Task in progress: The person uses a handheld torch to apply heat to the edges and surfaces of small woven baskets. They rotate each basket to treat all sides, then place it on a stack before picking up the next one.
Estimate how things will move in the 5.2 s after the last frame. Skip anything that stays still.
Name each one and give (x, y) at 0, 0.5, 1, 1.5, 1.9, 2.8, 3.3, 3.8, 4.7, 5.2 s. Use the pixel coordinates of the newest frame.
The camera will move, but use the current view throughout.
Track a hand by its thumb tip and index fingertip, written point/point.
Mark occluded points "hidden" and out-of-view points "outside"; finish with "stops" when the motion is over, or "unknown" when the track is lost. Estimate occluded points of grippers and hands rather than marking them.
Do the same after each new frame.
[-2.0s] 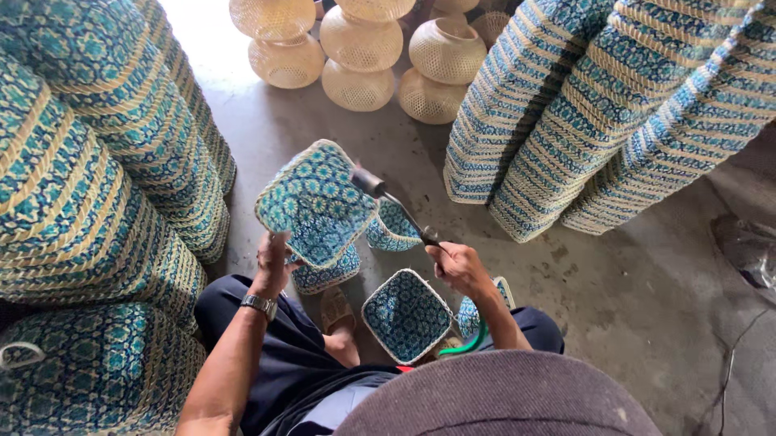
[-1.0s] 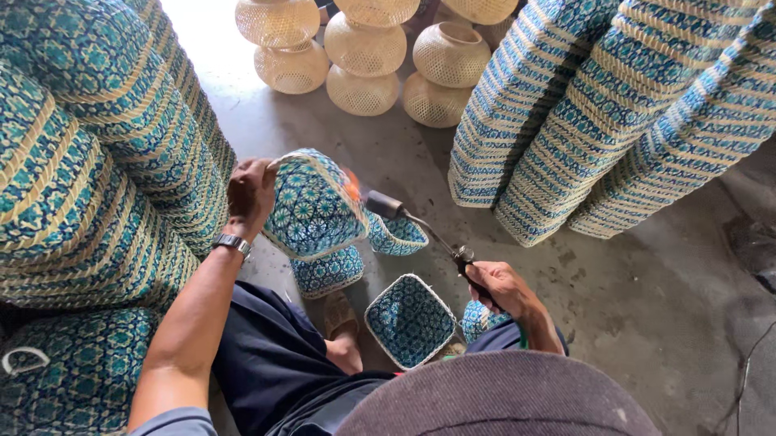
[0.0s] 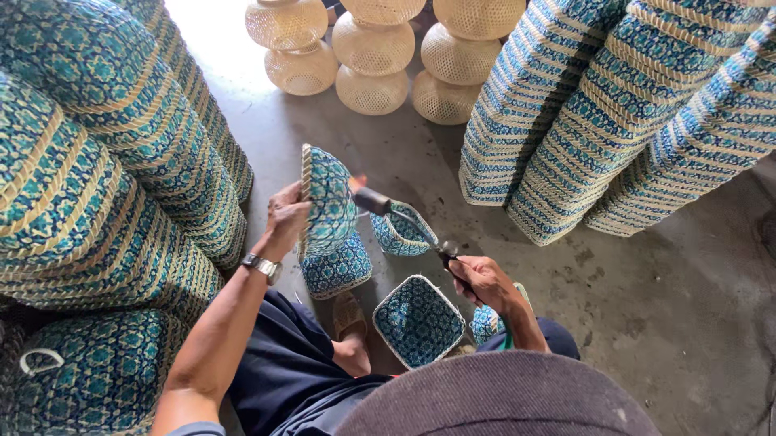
handheld gas torch: (421, 230) (428, 228) (427, 223) (433, 220) (424, 241) (412, 244) (412, 252) (480, 180) (441, 187) (434, 190)
blue patterned woven basket: (327, 200) (301, 216) (297, 222) (297, 204) (295, 197) (307, 214) (309, 208) (274, 233) (92, 350) (110, 343)
left hand: (311, 207)/(318, 181) (254, 207)/(259, 201) (240, 212)/(245, 205) (245, 228)/(254, 226) (275, 235)/(264, 215) (284, 230)/(279, 226) (278, 231)/(276, 223) (212, 279)/(202, 266) (71, 429)/(74, 404) (82, 421)/(79, 413)
right hand: (453, 260)/(457, 281) (459, 253)/(466, 275) (473, 245)/(481, 269) (475, 251)/(477, 272) (460, 270)/(466, 291) (455, 247)/(451, 258) (496, 238)/(490, 244) (498, 236)/(498, 236) (465, 229)/(466, 236) (461, 232)/(466, 252)

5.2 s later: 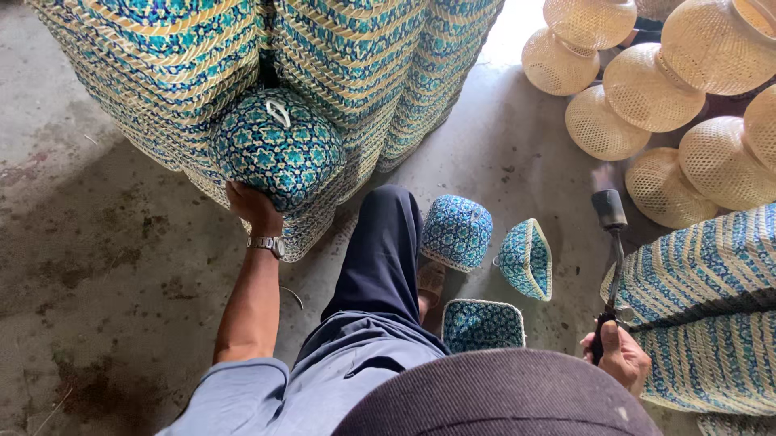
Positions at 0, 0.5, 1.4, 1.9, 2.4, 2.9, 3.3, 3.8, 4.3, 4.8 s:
handheld gas torch: (618, 266) (623, 264) (605, 260) (604, 274) (616, 296) (619, 316) (632, 332) (556, 276) (526, 265) (553, 260)
blue patterned woven basket: (278, 148) (287, 158) (283, 163) stops
blue patterned woven basket: (483, 328) (483, 328) (483, 328) (483, 328) (483, 328) (483, 328) (482, 332) (537, 245) (528, 226) (518, 227)
left hand: (231, 182)/(229, 174) (302, 134)/(254, 98) (348, 173)/(340, 145) (328, 173)/(331, 166) (467, 291)/(461, 286) (475, 334)/(502, 335) (465, 302)/(475, 296) (467, 246)/(483, 229) (469, 231)/(474, 205) (461, 227)/(467, 193)
right hand: (610, 320)/(590, 336) (615, 322)/(595, 339) (598, 317)/(580, 335) (601, 321)/(580, 337) (592, 331)/(582, 344) (590, 348)/(580, 357) (598, 367)/(584, 379) (562, 337)/(550, 340) (526, 309)/(524, 311) (547, 305)/(546, 304)

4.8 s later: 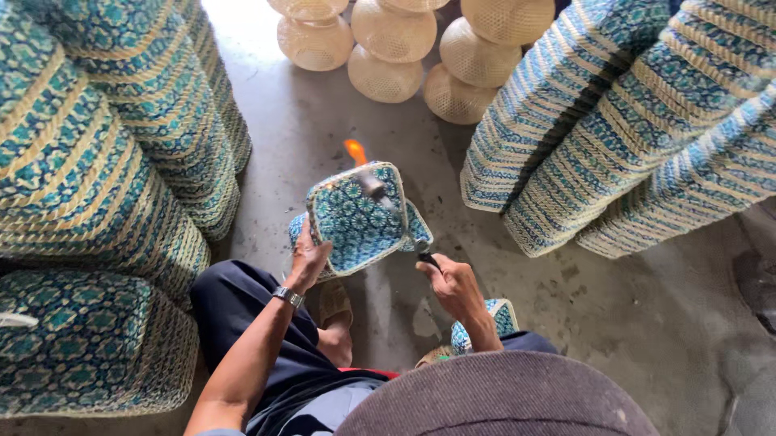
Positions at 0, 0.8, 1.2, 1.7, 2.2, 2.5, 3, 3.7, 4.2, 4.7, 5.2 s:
handheld gas torch: (403, 224) (433, 222) (406, 234) (451, 221) (452, 223) (439, 229) (395, 241) (560, 235) (510, 187) (489, 183) (474, 188)
blue patterned woven basket: (356, 219) (360, 207) (373, 201) (345, 200) (341, 176) (344, 181) (359, 203) (399, 263) (415, 254) (413, 268) (404, 270)
left hand: (329, 241)/(313, 210) (330, 237)/(323, 205) (342, 236)/(338, 213) (307, 227)/(308, 208) (311, 215)/(304, 192) (332, 229)/(320, 209) (348, 243)/(335, 229) (365, 224)/(360, 207) (373, 302)/(368, 316) (360, 214)/(352, 190) (350, 256)/(359, 246)
right hand: (422, 264)/(422, 262) (450, 266)/(454, 271) (430, 268)/(426, 269) (474, 262)/(478, 284) (472, 268)/(476, 289) (455, 269)/(459, 284) (415, 268)/(420, 275) (495, 242)/(495, 251) (488, 238)/(491, 256) (473, 229)/(480, 241) (473, 230)/(479, 235)

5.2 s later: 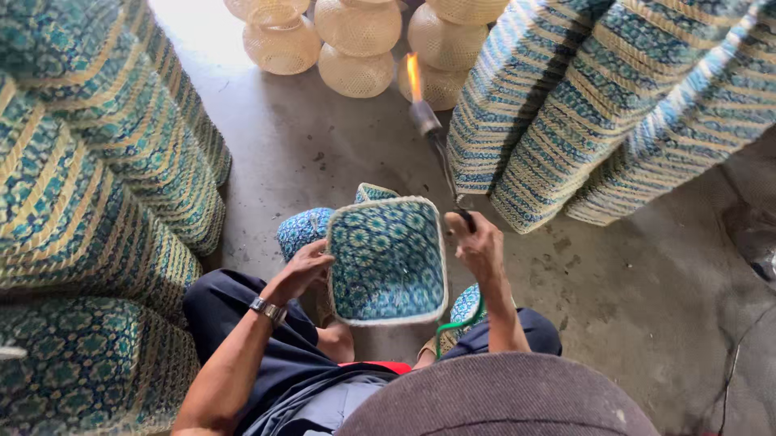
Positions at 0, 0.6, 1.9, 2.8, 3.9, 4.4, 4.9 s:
handheld gas torch: (447, 172) (362, 245) (403, 213) (393, 232) (419, 220) (443, 207) (411, 240)
blue patterned woven basket: (386, 262) (350, 222) (325, 221) (344, 200) (315, 189) (317, 209) (314, 198)
left hand: (334, 254)/(343, 243) (311, 249)/(313, 235) (293, 242)/(284, 224) (316, 237)/(310, 225) (297, 234)/(285, 223) (311, 249)/(311, 245) (303, 246)/(286, 231)
right hand: (451, 214)/(458, 219) (396, 275)/(398, 276) (431, 247)/(434, 251) (413, 258)/(411, 258) (439, 260)/(442, 261) (462, 251)/(463, 267) (439, 267)/(439, 266)

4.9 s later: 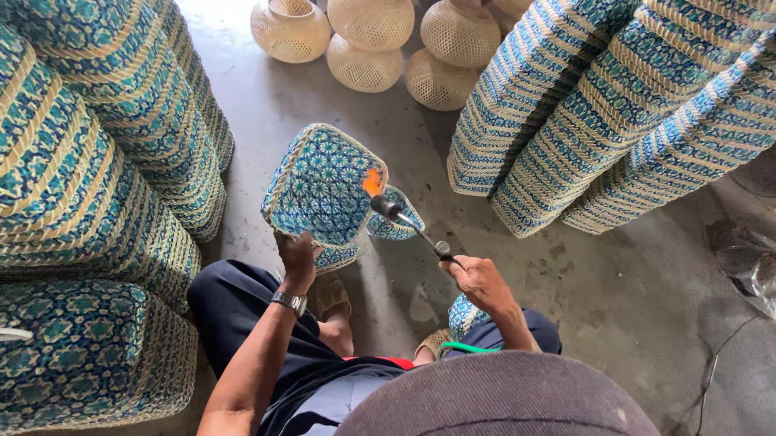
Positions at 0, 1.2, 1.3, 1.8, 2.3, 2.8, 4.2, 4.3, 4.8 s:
handheld gas torch: (421, 234) (400, 234) (414, 220) (392, 227) (537, 214) (536, 219) (404, 245) (413, 235) (398, 231)
blue patterned woven basket: (324, 187) (346, 183) (351, 184) (341, 193) (316, 184) (328, 163) (343, 177) (347, 186) (373, 207)
left hand: (310, 234)/(293, 218) (334, 238)/(313, 219) (337, 237)/(314, 219) (324, 233)/(316, 222) (282, 221)/(277, 229) (287, 212)/(268, 198) (315, 224)/(279, 199) (318, 226)/(286, 201) (341, 241)/(330, 222)
right hand: (448, 263)/(448, 262) (427, 264)/(426, 262) (431, 260)/(430, 260) (431, 262)/(425, 256) (533, 260)/(521, 275) (532, 266)/(518, 284) (433, 273)/(431, 271) (437, 268)/(433, 265) (422, 259)/(422, 259)

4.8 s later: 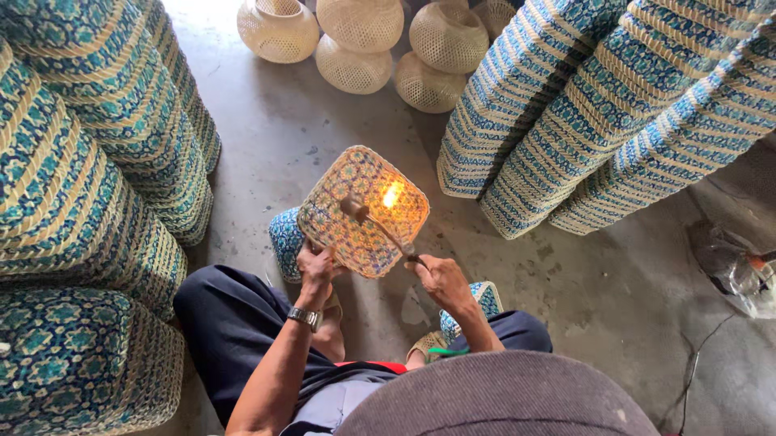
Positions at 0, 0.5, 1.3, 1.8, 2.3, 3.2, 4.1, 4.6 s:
handheld gas torch: (388, 235) (407, 218) (469, 211) (386, 255) (390, 232) (408, 247) (411, 222) (493, 211)
blue patterned woven basket: (363, 211) (327, 201) (340, 198) (349, 201) (360, 201) (334, 188) (352, 212) (334, 198)
left hand: (331, 246)/(319, 227) (311, 243)/(289, 227) (311, 230)/(288, 208) (324, 233)/(290, 207) (327, 240)/(307, 209) (314, 235)/(277, 211) (313, 237)/(306, 226) (296, 228)/(279, 206)
right hand: (413, 263)/(413, 262) (439, 268)/(434, 262) (483, 271)/(476, 268) (412, 276)/(418, 277) (417, 264)/(415, 263) (439, 274)/(436, 272) (435, 259)/(432, 257) (497, 258)/(489, 277)

